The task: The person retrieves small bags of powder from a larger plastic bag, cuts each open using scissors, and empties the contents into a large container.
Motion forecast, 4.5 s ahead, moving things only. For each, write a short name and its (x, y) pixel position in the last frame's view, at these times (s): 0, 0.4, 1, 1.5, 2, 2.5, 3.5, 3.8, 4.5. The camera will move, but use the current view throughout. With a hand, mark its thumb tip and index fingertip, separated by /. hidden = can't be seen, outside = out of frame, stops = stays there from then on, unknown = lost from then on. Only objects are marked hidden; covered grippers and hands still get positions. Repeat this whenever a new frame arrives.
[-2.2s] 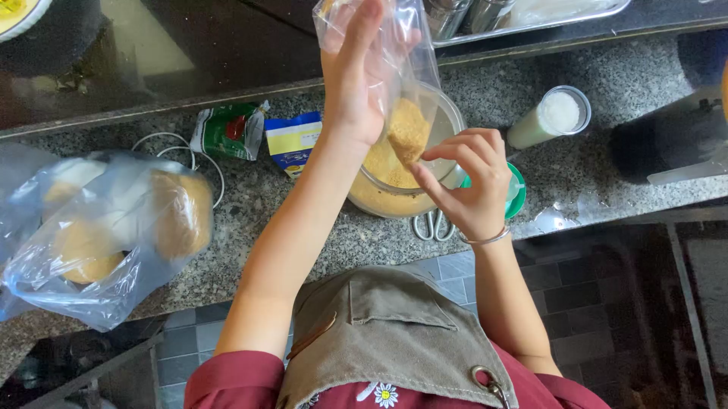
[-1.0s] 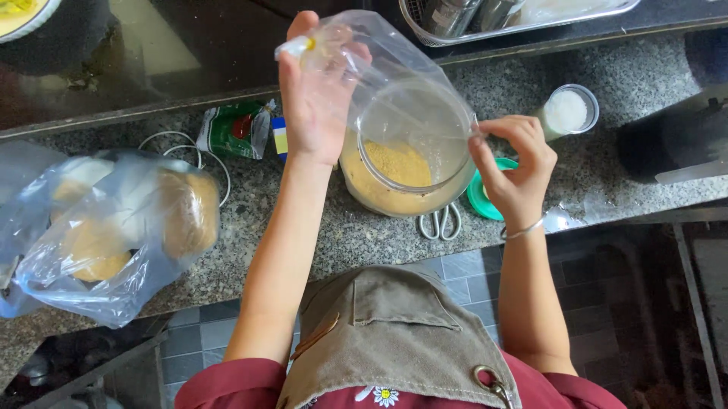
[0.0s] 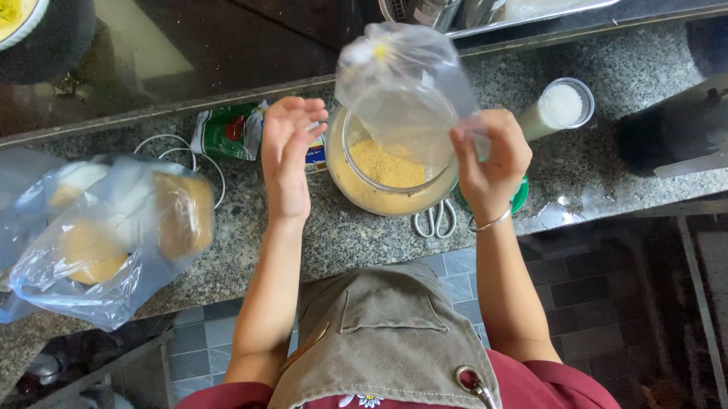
small clear knotted powder bag: (407, 91) (460, 96) (366, 90) (509, 76) (582, 178) (554, 176) stops
small bag of tan powder: (184, 216) (184, 216) (184, 216) (184, 216) (184, 216) (184, 216) (167, 230) (186, 209) (198, 208)
large translucent blue plastic bag: (102, 235) (102, 235) (102, 235) (102, 235) (102, 235) (102, 235) (123, 239) (139, 231) (143, 238)
left hand: (304, 128)/(302, 101) (311, 162)/(306, 143) (329, 190)/(317, 157) (325, 198)/(316, 176) (321, 230)/(317, 216) (154, 283)/(152, 279) outside outside (197, 277)/(176, 268)
right hand: (459, 130)/(470, 125) (479, 139)/(495, 138) (434, 133)/(432, 114) (519, 125)/(503, 116) (593, 207)/(586, 205) (589, 212)/(596, 206) (172, 258)/(165, 254) (185, 255)/(179, 251) (221, 250)/(193, 245)

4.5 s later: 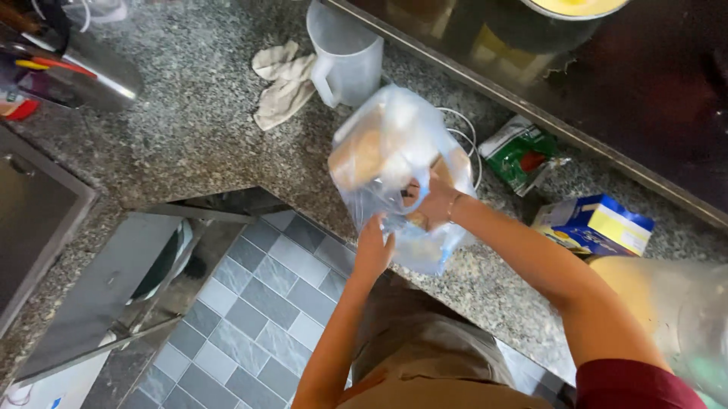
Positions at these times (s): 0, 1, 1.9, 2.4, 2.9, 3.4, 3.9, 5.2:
small bag of tan powder: (444, 184) (430, 191) (422, 201) (474, 272) (542, 331) (574, 343) (615, 368) (523, 298)
gray-handled scissors: (613, 357) (613, 357) (613, 357) (613, 357) (613, 357) (613, 357) (604, 371) (533, 367)
large translucent blue plastic bag: (398, 176) (398, 173) (390, 159) (385, 175) stops
left hand: (393, 234)/(385, 214) (430, 222)/(409, 175) (433, 228)/(410, 193) (454, 307)/(451, 242) (531, 322)/(536, 308) (573, 348)/(573, 341) (610, 370)/(617, 363) (534, 279)/(536, 275)
right hand: (431, 232)/(408, 206) (448, 221)/(451, 200) (448, 211)/(463, 188) (534, 240)/(500, 229) (556, 341)/(560, 318) (587, 349)/(586, 341) (626, 368)/(642, 372) (536, 381)/(548, 355)

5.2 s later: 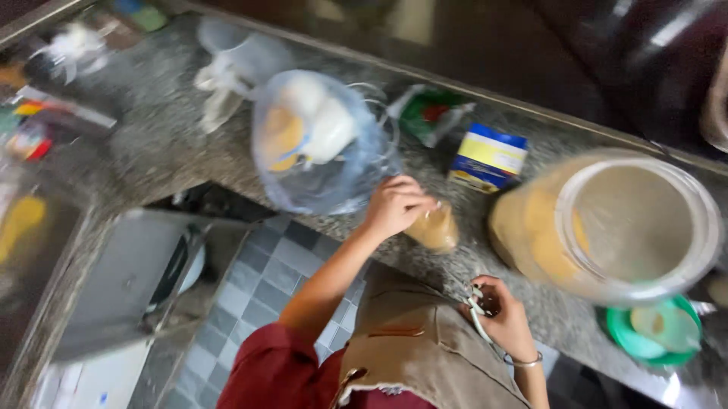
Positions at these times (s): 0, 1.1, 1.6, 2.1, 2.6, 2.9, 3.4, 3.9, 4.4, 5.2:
small bag of tan powder: (431, 225) (440, 229) (421, 236) (425, 235) (428, 235) (427, 237) (430, 228) (436, 222) (443, 224) (446, 220)
gray-handled scissors: (479, 307) (479, 232) (471, 245) (475, 239) (476, 237) (477, 241) (479, 238) (485, 230) stops
left hand: (435, 205)/(437, 201) (455, 228)/(449, 217) (457, 227)/(458, 222) (453, 230)/(460, 225) (454, 230)/(461, 225) (460, 231)/(461, 226) (454, 222)/(461, 214) (434, 223)/(430, 215) (442, 220)/(438, 214) (443, 215)/(442, 212)
right hand: (463, 309)/(475, 283) (460, 235)/(480, 211) (450, 244)/(468, 211) (455, 240)/(473, 210) (455, 239)/(471, 210) (457, 240)/(473, 212) (459, 238)/(476, 209) (465, 231)/(483, 206) (468, 230)/(497, 199) (466, 222)/(479, 204)

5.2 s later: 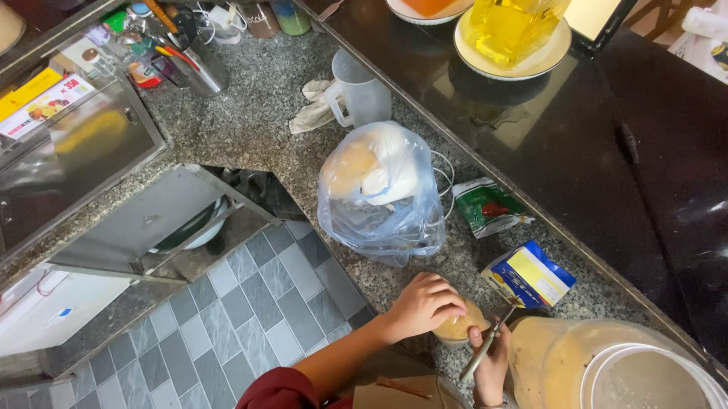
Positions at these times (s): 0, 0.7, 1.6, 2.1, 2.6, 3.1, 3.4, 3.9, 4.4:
small bag of tan powder: (460, 320) (446, 306) (434, 299) (433, 297) (432, 297) (435, 299) (436, 299) (443, 298) (449, 298)
gray-handled scissors: (486, 345) (470, 344) (449, 335) (454, 337) (456, 336) (457, 335) (458, 337) (460, 343) (481, 366)
left hand: (459, 314)/(459, 310) (458, 287)/(457, 288) (441, 274)/(441, 273) (442, 272)/(442, 271) (441, 272)/(442, 272) (446, 281)/(446, 279) (449, 281)/(448, 279) (456, 290)/(456, 287) (455, 300)/(454, 298)
right hand: (473, 329)/(490, 318) (454, 337)/(459, 328) (441, 330)/(468, 313) (440, 329)/(468, 314) (440, 330)/(468, 315) (443, 330)/(469, 312) (443, 329)/(469, 317) (444, 336)/(469, 331) (464, 356)/(469, 339)

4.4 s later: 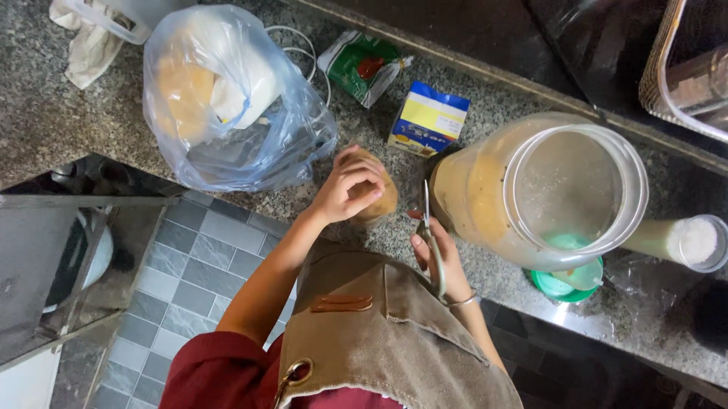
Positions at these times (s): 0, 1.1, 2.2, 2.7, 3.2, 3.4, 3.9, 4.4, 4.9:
small bag of tan powder: (374, 193) (368, 191) (376, 187) (362, 176) stops
gray-handled scissors: (430, 236) (421, 250) (427, 249) (419, 247) (406, 243) (405, 238) (404, 244) (399, 239) (397, 235)
left hand: (381, 192)/(379, 190) (377, 193)/(376, 193) (385, 203)/(385, 196) (391, 212)/(363, 170) (386, 197)/(359, 168) (383, 197)/(363, 170) (385, 200)/(364, 172) (383, 201)/(365, 173) (377, 198)/(363, 194)
right hand: (412, 238)/(411, 218) (410, 258)/(398, 245) (427, 241)/(403, 243) (422, 241)/(394, 239) (408, 241)/(384, 242) (408, 232)/(384, 238) (409, 239)/(382, 247) (402, 233)/(375, 240) (404, 220)/(373, 235)

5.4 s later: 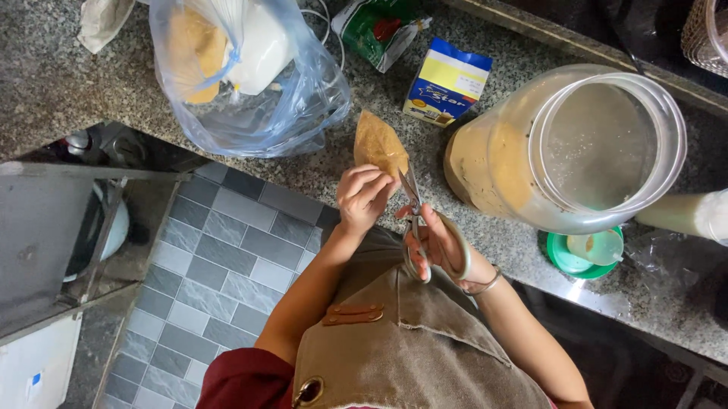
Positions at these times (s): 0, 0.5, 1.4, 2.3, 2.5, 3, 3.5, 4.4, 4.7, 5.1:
right hand: (429, 203)/(396, 218) (412, 217)/(400, 213) (414, 219)/(395, 209) (411, 214)/(389, 198) (411, 210)/(389, 202) (419, 208)/(389, 202) (418, 207)/(399, 213) (424, 211)/(391, 195) (425, 207)/(391, 195) (415, 200)/(390, 201)

